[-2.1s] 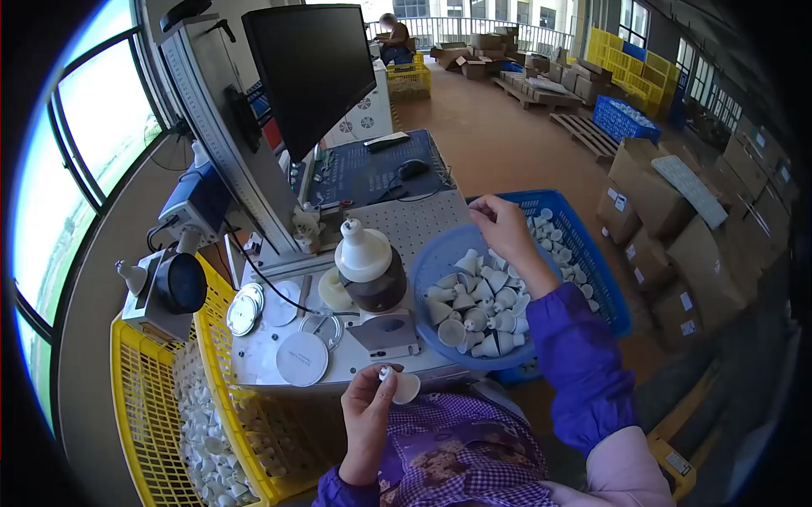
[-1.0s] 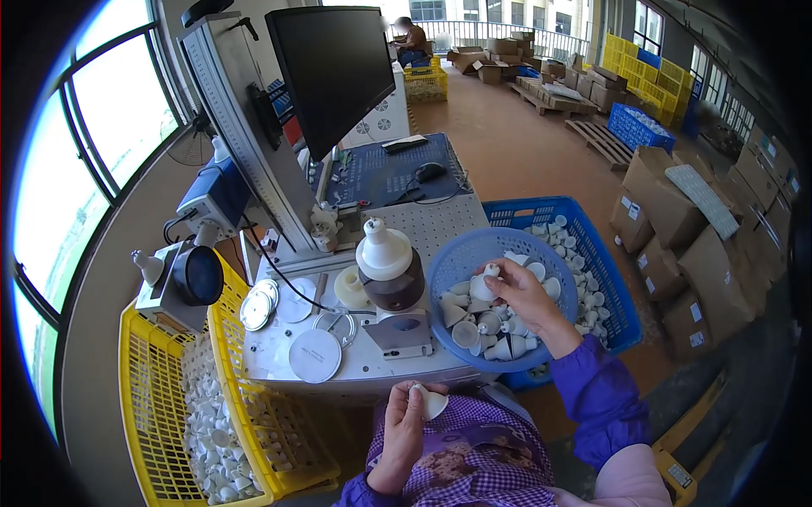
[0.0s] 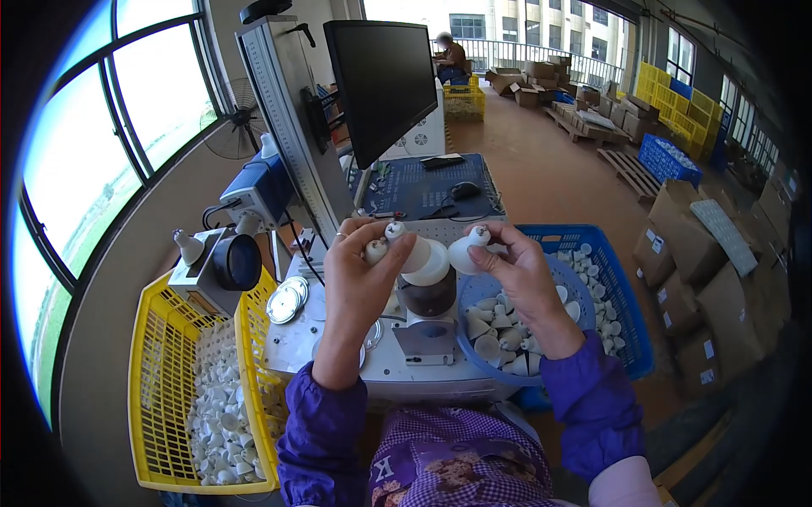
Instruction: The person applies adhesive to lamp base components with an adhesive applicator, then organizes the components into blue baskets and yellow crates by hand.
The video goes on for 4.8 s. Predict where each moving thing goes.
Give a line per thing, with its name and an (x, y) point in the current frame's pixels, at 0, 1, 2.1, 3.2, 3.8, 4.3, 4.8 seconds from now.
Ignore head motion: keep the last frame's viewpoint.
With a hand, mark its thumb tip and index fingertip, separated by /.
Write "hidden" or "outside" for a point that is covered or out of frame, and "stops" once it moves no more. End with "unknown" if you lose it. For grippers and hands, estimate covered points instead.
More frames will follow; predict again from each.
white lamp cup: (377, 253) (366, 354) (415, 396) (417, 256) (344, 363) (381, 391) (395, 407)
white lamp cup: (409, 246) (394, 340) (442, 386) (448, 262) (376, 345) (413, 380) (421, 400)
white lamp cup: (468, 251) (422, 252) (421, 251) (434, 246) (371, 325) (410, 362) (422, 383)
white lamp cup: hidden hidden (530, 290) (510, 296) (421, 252) stops
left hand: (416, 246)/(399, 235) (393, 336)/(387, 327) (444, 388)/(437, 374) (449, 250)/(429, 238) (366, 342)/(364, 329) (403, 377)/(404, 370) (418, 395)/(419, 388)
right hand: (472, 248)/(471, 231) (417, 252)/(421, 230) (526, 291)/(526, 281) (509, 290)/(508, 274) (416, 251)/(424, 229) (412, 252)/(422, 235) (518, 255)/(520, 246)

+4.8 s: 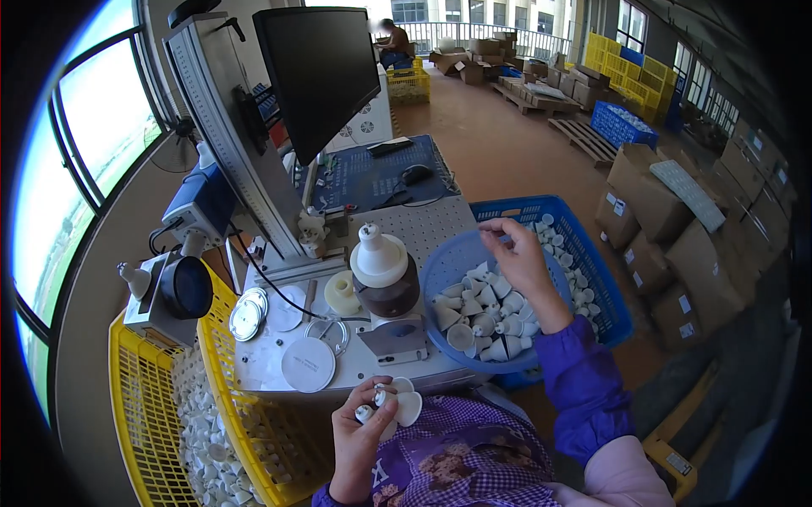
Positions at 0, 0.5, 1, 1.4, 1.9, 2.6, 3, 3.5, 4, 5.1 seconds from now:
white lamp cup: (374, 420) (387, 425) (399, 430) (355, 431) hidden hidden hidden hidden hidden hidden
white lamp cup: (401, 406) (413, 411) (424, 415) (375, 409) hidden hidden hidden hidden hidden hidden
white lamp cup: (398, 387) (410, 392) (421, 396) (370, 389) hidden hidden hidden hidden hidden hidden
white lamp cup: (374, 247) (374, 247) (374, 247) (374, 247) (374, 247) (374, 247) (328, 287) (350, 349) (393, 373) (441, 414)
white lamp cup: hidden (504, 282) (500, 278) (497, 299) (490, 310) (487, 304) (387, 241) (374, 249) stops
right hand: (481, 238)/(482, 227) (501, 281)/(502, 268) (492, 279)/(498, 272) (500, 293)/(500, 287) (493, 308)/(496, 294) (491, 301)/(492, 287) (384, 241)/(389, 220) (367, 246)/(369, 227) (376, 246)/(357, 234) (535, 288)/(524, 282)

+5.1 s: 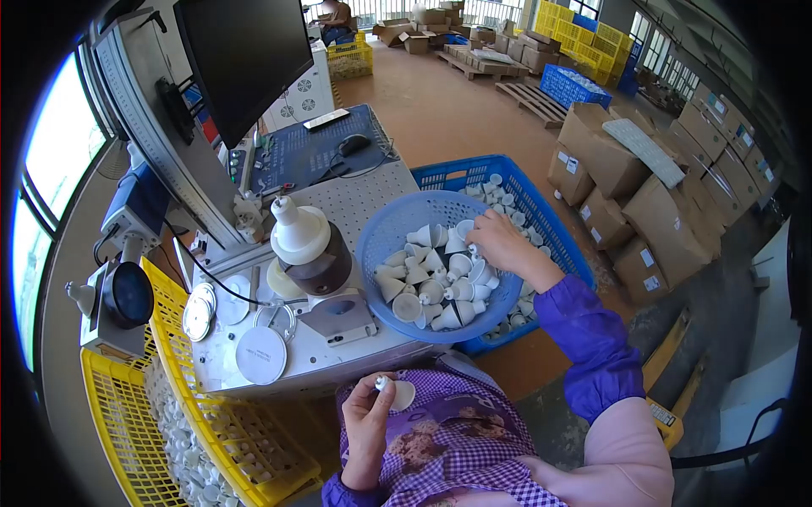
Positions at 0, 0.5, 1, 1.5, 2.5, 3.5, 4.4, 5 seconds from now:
white lamp cup: (397, 392) (394, 396) (324, 377) (270, 227) (273, 360) (288, 381) (331, 392) (301, 357)
white lamp cup: (293, 222) (293, 222) (293, 222) (299, 220) (295, 332) (308, 354) (355, 371) (336, 334)
white lamp cup: hidden (479, 244) (472, 263) (381, 230) (289, 226) stops
left hand: (392, 385)/(392, 377) (389, 388)/(392, 383) (338, 355)/(330, 364) (292, 214)/(268, 205) (280, 335)/(273, 321) (298, 355)/(290, 343) (345, 370)/(340, 364) (329, 339)/(313, 320)
right hand: (483, 249)/(470, 243) (481, 250)/(476, 240) (470, 262)/(473, 250) (382, 230)/(382, 206) (292, 221)/(271, 217) (403, 186)/(401, 178) (463, 284)/(462, 269) (451, 284)/(446, 268)

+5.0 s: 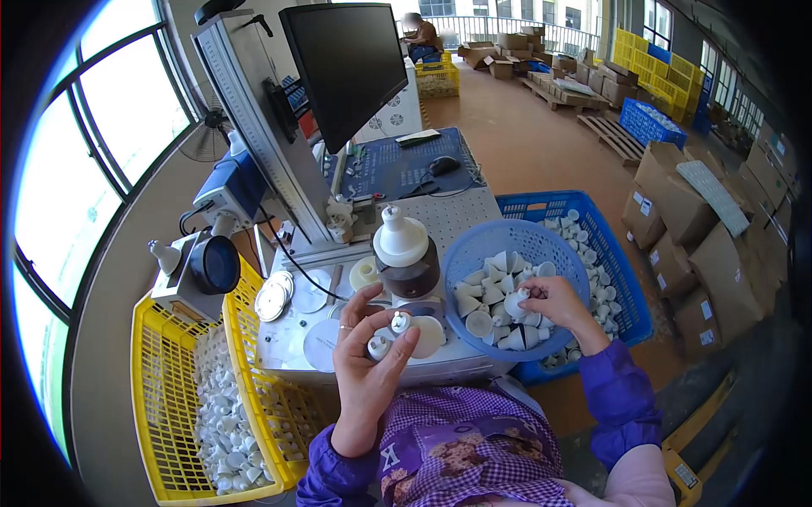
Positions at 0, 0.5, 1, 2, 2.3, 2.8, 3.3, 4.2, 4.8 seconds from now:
white lamp cup: (382, 347) (389, 239) (313, 343) (277, 392) (216, 415) hidden hidden hidden hidden
white lamp cup: (419, 332) (420, 243) (349, 322) (297, 370) (226, 398) hidden hidden hidden hidden
white lamp cup: (397, 231) (406, 228) (346, 301) (295, 354) hidden hidden hidden hidden hidden
white lamp cup: (518, 303) (515, 271) (398, 233) (396, 230) (396, 230) (396, 230) (396, 230) (382, 230) (372, 324)
white lamp cup: hidden hidden hidden hidden (530, 316) (527, 303) (519, 308) (468, 245) (400, 232)
left hand: (416, 333)/(404, 315) (421, 222)/(403, 214) (337, 316)/(337, 307) (283, 367)/(283, 357) (216, 397)/(214, 390) (217, 408)/(202, 403) (329, 363)/(317, 351) (383, 222)/(370, 207) (360, 322)/(355, 304)
right hand: (522, 308)/(520, 293) (518, 275)/(520, 259) (385, 232)/(397, 213) (501, 237)/(505, 228) (526, 322)/(521, 310) (527, 307)/(529, 290) (519, 310)/(520, 295) (466, 246)/(470, 226) (387, 231)/(395, 213)

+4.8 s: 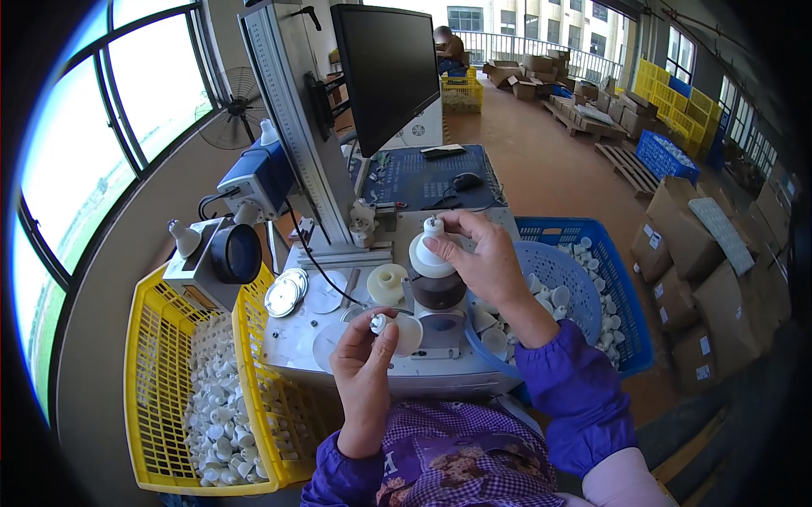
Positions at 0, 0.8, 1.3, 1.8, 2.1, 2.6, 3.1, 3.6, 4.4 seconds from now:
white lamp cup: (398, 331) (452, 407) (465, 416) (469, 420) (462, 416) (409, 249) (344, 311) (367, 353) (398, 395)
white lamp cup: (434, 243) (430, 241) (430, 241) (430, 241) (430, 241) (435, 241) (378, 292) (396, 328) (421, 376)
white lamp cup: hidden hidden (518, 334) (535, 321) (540, 312) (530, 283) (433, 242) stops
left hand: (392, 328)/(388, 310) (451, 395)/(455, 393) (465, 403)/(470, 400) (471, 408)/(477, 405) (468, 404)/(468, 403) (440, 241)/(413, 223) (376, 290)/(363, 280) (393, 331)/(382, 315) (425, 373)/(421, 363)
right hand: (427, 241)/(435, 224) (535, 287)/(535, 276) (519, 337)/(516, 322) (534, 315)/(537, 308) (539, 311)/(537, 294) (530, 284)/(529, 269) (425, 241)/(433, 226) (427, 244)/(436, 224) (552, 362)/(548, 349)

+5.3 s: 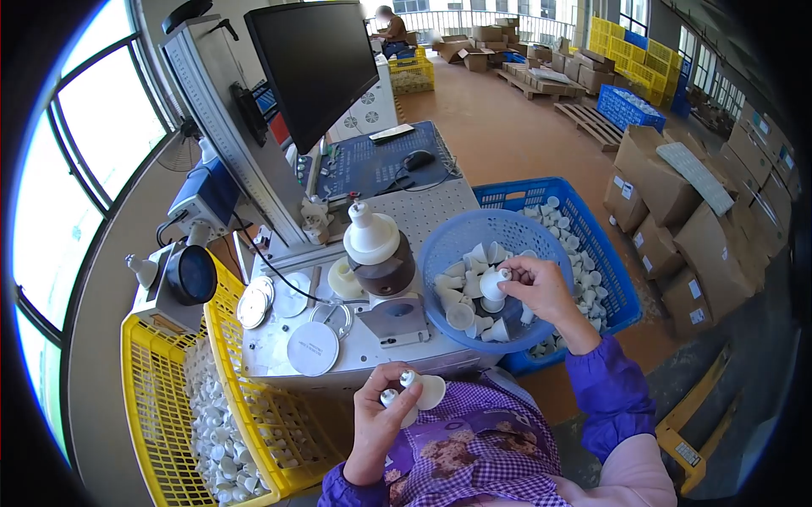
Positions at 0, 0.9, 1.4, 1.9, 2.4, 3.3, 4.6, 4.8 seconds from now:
white lamp cup: (398, 407) (292, 278) (289, 368) (312, 383) (296, 395) hidden hidden hidden
white lamp cup: (425, 388) (334, 240) (324, 336) (345, 356) (319, 371) hidden hidden hidden
white lamp cup: (367, 227) (336, 223) (322, 318) (344, 339) (320, 355) hidden hidden hidden
white lamp cup: (495, 283) (404, 213) (367, 229) (368, 228) (367, 227) (367, 227) (317, 304) (333, 320)
white lamp cup: hidden hidden hidden hidden hidden (515, 297) (364, 228) (364, 228)
left hand: (419, 386)/(413, 378) (310, 230)/(314, 218) (299, 339)/(301, 324) (324, 357)/(325, 345) (303, 371)/(303, 357) (210, 423)/(196, 419) (305, 300)/(298, 285) (321, 317)/(314, 302)
right hand: (501, 287)/(501, 271) (409, 198)/(406, 186) (360, 224)/(353, 206) (365, 224)/(355, 215) (436, 228)/(436, 220) (513, 302)/(512, 288) (353, 230)/(362, 207) (353, 232)/(360, 205)

